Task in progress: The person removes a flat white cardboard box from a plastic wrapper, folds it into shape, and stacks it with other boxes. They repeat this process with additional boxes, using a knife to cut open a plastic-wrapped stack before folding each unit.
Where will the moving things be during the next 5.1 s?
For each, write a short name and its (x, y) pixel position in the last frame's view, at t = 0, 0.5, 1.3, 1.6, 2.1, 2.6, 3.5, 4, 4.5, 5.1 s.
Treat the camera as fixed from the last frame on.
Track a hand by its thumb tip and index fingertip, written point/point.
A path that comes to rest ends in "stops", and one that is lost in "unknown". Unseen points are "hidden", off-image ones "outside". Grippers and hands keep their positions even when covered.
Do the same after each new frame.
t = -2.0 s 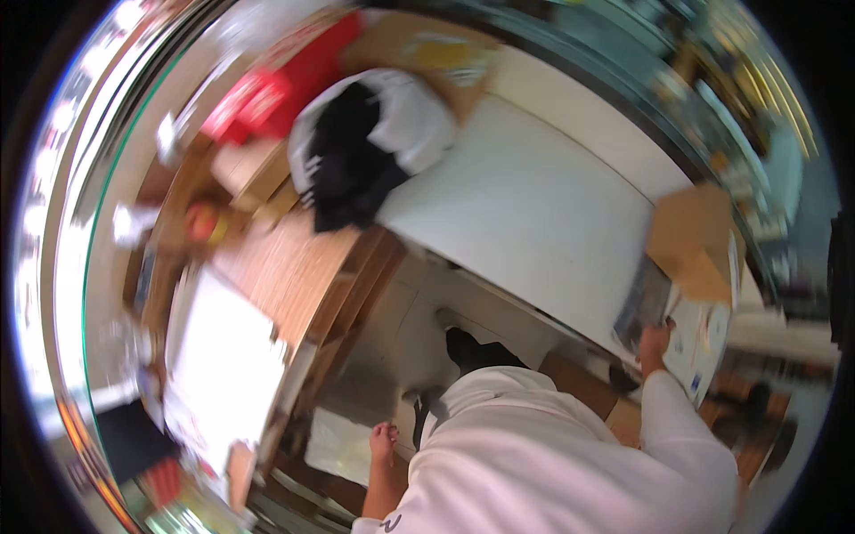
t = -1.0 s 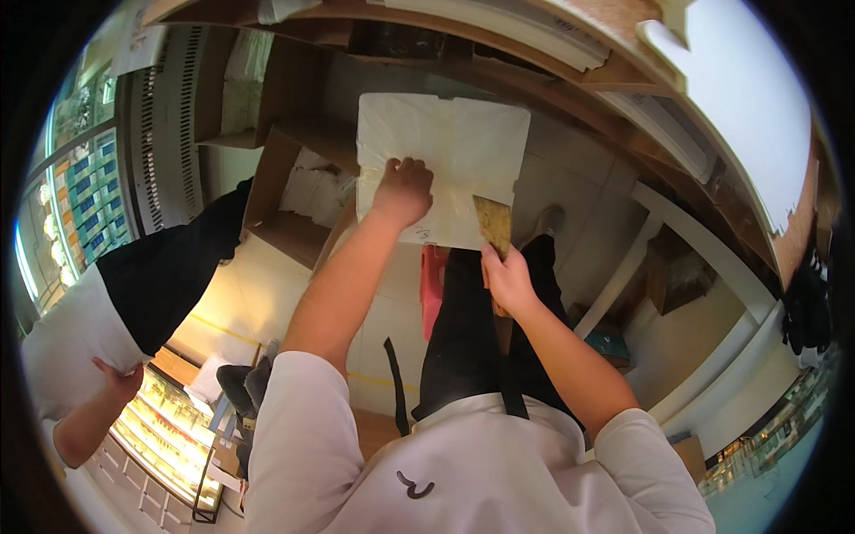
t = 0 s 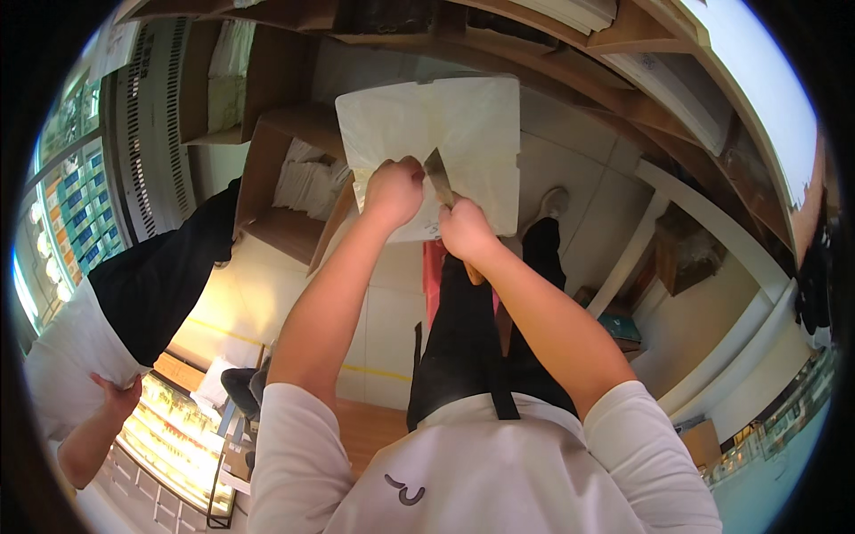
metal scraper knife with wooden handle: (442, 188) (488, 175) (438, 171) (522, 165) (518, 157) (451, 199) (489, 158) (430, 202) (689, 305) (701, 396)
clear plastic wrapper: (430, 155) (413, 170) (396, 176) (435, 169) (438, 172) (433, 174) (439, 187) (449, 201) (464, 198) (426, 188)
left hand: (416, 173)/(414, 173) (357, 184)/(349, 197) (452, 197)/(444, 186) (447, 184)/(426, 174) (453, 195)/(453, 201) (450, 205)/(455, 206) (469, 256)/(470, 260) (509, 301)/(497, 303) (427, 277)/(423, 263) (413, 216)/(411, 212)
right hand: (443, 209)/(442, 202) (470, 191)/(463, 183) (457, 190)/(445, 168) (525, 184)/(524, 163) (529, 185)/(519, 165) (488, 212)/(487, 208) (501, 177)/(503, 176) (436, 225)/(441, 222) (672, 321)/(692, 293) (695, 393)/(696, 397)

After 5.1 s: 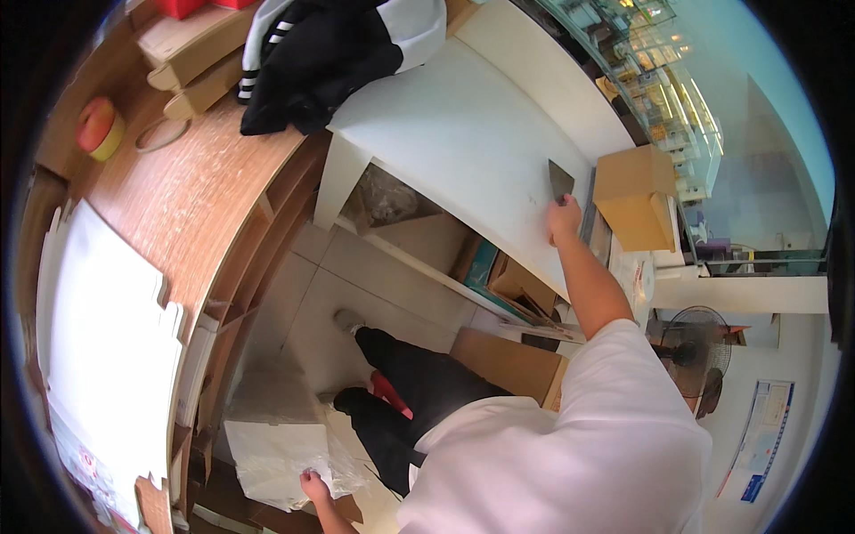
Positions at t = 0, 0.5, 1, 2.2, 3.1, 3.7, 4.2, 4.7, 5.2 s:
metal scraper knife with wooden handle: (561, 188) (579, 207) (601, 232) hidden hidden hidden hidden hidden hidden
clear plastic wrapper: (294, 461) (290, 461) (290, 461) (268, 495) (266, 475) stops
left hand: (311, 471)/(311, 468) (312, 468)/(309, 463) (311, 468)/(305, 461) (297, 513)/(285, 516) (282, 478)/(278, 478) (295, 468)/(285, 464) (178, 433)/(152, 424) stops
right hand: (553, 202)/(562, 194) (574, 220)/(581, 215) (595, 252)/(604, 239) (249, 421)/(234, 397) (304, 439)/(286, 424) (292, 411)/(274, 406) (192, 360)/(170, 353) (192, 358)/(170, 353) (192, 358)/(175, 357)

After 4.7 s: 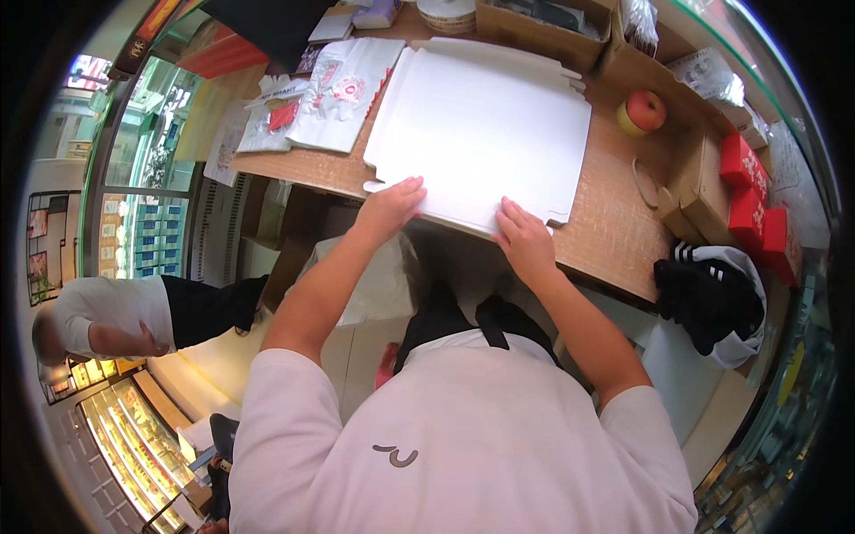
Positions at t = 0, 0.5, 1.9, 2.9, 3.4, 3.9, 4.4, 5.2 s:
left hand: (417, 213)/(423, 190) (418, 214)/(425, 195) (438, 211)/(442, 204) (419, 205)/(430, 180) (428, 194)/(437, 187) (454, 193)/(449, 189) (431, 160)/(421, 147) (431, 174)/(423, 171)
right hand: (499, 236)/(502, 217) (501, 237)/(502, 224) (505, 234)/(505, 220) (490, 225)/(502, 199) (481, 210)/(484, 201) (473, 199)/(470, 193) (522, 196)/(536, 193) (525, 203)/(531, 217)

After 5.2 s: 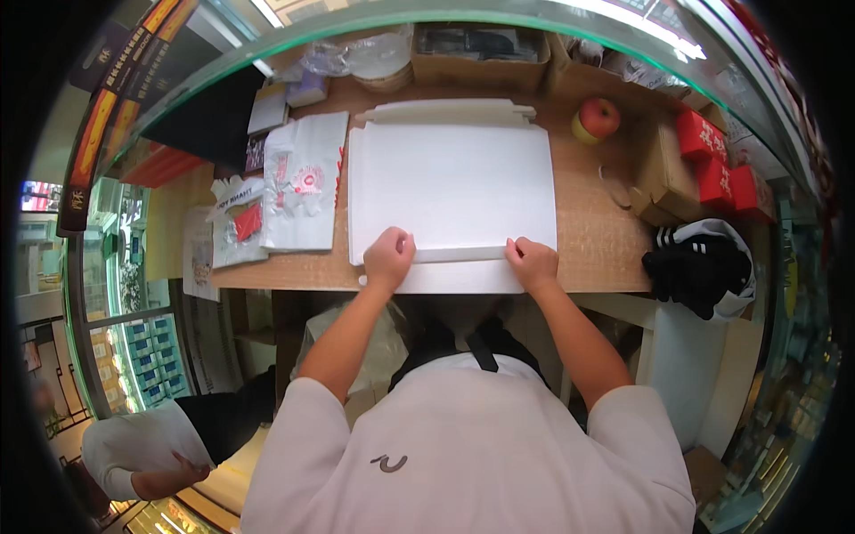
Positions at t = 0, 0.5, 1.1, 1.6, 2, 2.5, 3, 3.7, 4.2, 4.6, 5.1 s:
white foldable cardboard box: (453, 188) (482, 218) (457, 195) (458, 184) (458, 185) (458, 177) (458, 179) (466, 184) (464, 193) (456, 192) (463, 182)
left hand: (415, 247)/(406, 247) (439, 292)/(460, 282) (428, 283)/(435, 266) (431, 270)/(435, 264) (429, 268)/(430, 265) (418, 239)/(411, 228) (410, 235)/(402, 249) (463, 257)/(470, 241) (453, 266)/(467, 255) (463, 271)/(466, 270) (487, 339)/(489, 336)
right hand: (510, 246)/(519, 257) (583, 218)/(571, 215) (486, 295)/(487, 279) (494, 255)/(495, 251) (458, 267)/(461, 264) (497, 233)/(510, 227) (490, 247)/(498, 260) (549, 271)/(551, 252) (542, 257)/(535, 252) (533, 267)/(532, 261) (557, 258)/(555, 251)

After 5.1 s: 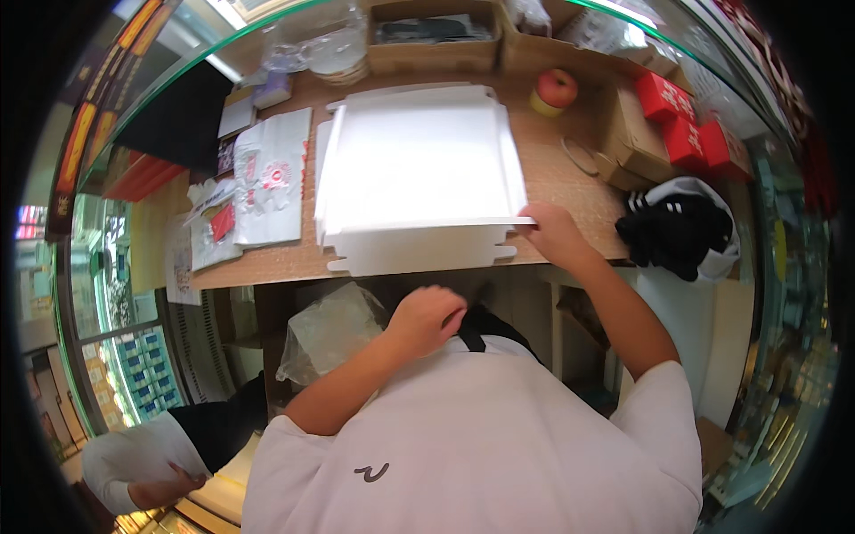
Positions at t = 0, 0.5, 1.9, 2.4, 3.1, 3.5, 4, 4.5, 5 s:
white foldable cardboard box: (422, 160) (419, 162) (413, 173) (413, 172) (439, 171) (431, 173) (422, 171) (467, 208) (435, 191)
left hand: (457, 314)/(459, 310) (335, 233)/(341, 222) (356, 253)/(356, 251) (366, 256)/(360, 257) (403, 276)/(402, 271) (383, 253)/(383, 251) (404, 256)/(408, 256) (322, 202)/(313, 184) (371, 235)/(358, 229)
right hand: (524, 227)/(521, 221) (540, 242)/(543, 237) (488, 233)/(489, 234) (483, 244)/(489, 236) (459, 258)/(453, 259) (450, 254)/(446, 251) (460, 279)/(459, 265) (527, 170)/(533, 148) (511, 231)/(519, 219)

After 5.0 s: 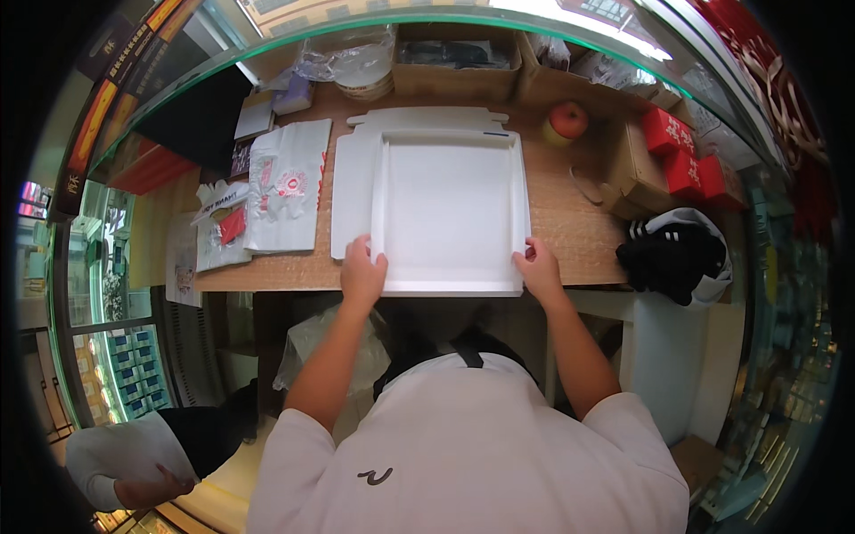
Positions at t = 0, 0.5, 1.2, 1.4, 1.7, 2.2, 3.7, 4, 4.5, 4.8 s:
white foldable cardboard box: (448, 212) (446, 210) (441, 213) (442, 209) (447, 207) (416, 198) (440, 196) (448, 201) (452, 202) (447, 193)
left hand: (384, 251)/(370, 244) (375, 258)/(365, 248) (367, 276)/(368, 271) (368, 268)/(369, 267) (373, 276)/(376, 270) (351, 281)/(352, 270) (447, 292)/(435, 282) (417, 289)/(422, 281) (419, 289)/(422, 283) (416, 274)/(417, 261)
right hand: (517, 254)/(524, 243) (517, 256)/(523, 249) (527, 275)/(520, 269) (527, 269)/(521, 264) (528, 263)/(525, 261) (499, 267)/(493, 255) (465, 275)/(464, 274) (473, 275)/(472, 275) (476, 274)/(475, 272) (439, 259)/(439, 256)

